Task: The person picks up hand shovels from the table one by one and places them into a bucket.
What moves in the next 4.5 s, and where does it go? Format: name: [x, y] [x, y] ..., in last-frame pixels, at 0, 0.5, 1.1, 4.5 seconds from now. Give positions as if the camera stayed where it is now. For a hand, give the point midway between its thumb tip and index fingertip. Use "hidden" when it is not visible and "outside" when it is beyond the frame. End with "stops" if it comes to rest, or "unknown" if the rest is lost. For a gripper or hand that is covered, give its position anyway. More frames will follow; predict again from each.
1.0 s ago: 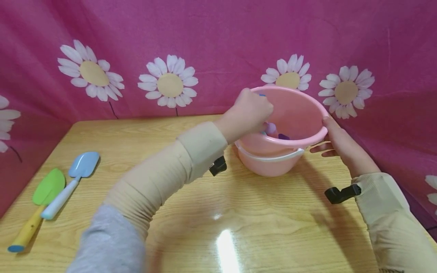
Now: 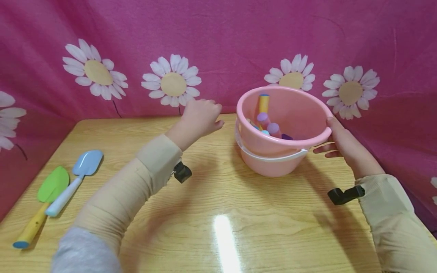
light blue toy shovel: [80, 178] [80, 178] [80, 178] [117, 135]
left hand: [221, 121] [199, 129] [163, 141] [109, 152]

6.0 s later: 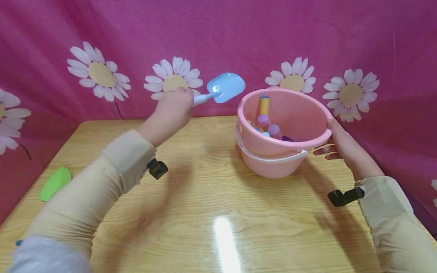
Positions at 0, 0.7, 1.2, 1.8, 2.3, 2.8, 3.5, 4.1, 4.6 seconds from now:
light blue toy shovel: [211, 95] [247, 99] [263, 101] [281, 111] [291, 133] [279, 109] [283, 121] [286, 131] [286, 131]
left hand: [193, 107] [226, 104] [245, 104] [272, 116] [286, 122] [295, 129] [293, 130] [275, 125] [249, 120]

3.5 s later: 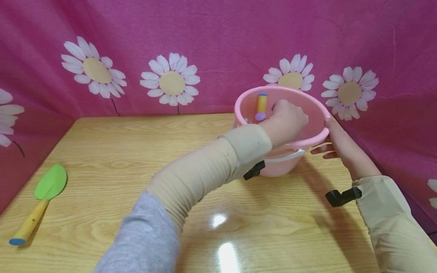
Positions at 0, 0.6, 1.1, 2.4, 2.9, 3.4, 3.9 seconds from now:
light blue toy shovel: [280, 119] [284, 129] stops
left hand: [290, 129] [272, 124] [246, 118] [190, 125] [162, 132] [129, 142] [99, 157]

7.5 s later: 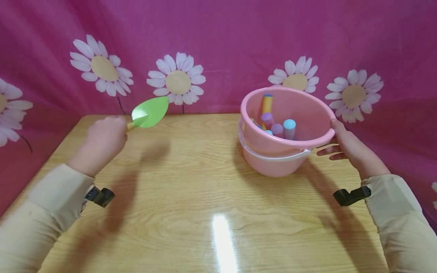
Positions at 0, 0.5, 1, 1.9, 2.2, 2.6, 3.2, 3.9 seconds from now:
green shovel with yellow handle: [134, 124] [141, 119] [171, 104] [226, 90] [242, 91] [268, 99] [281, 119] [287, 135]
left hand: [128, 134] [137, 128] [166, 112] [215, 95] [236, 93] [262, 96] [275, 106] [275, 112]

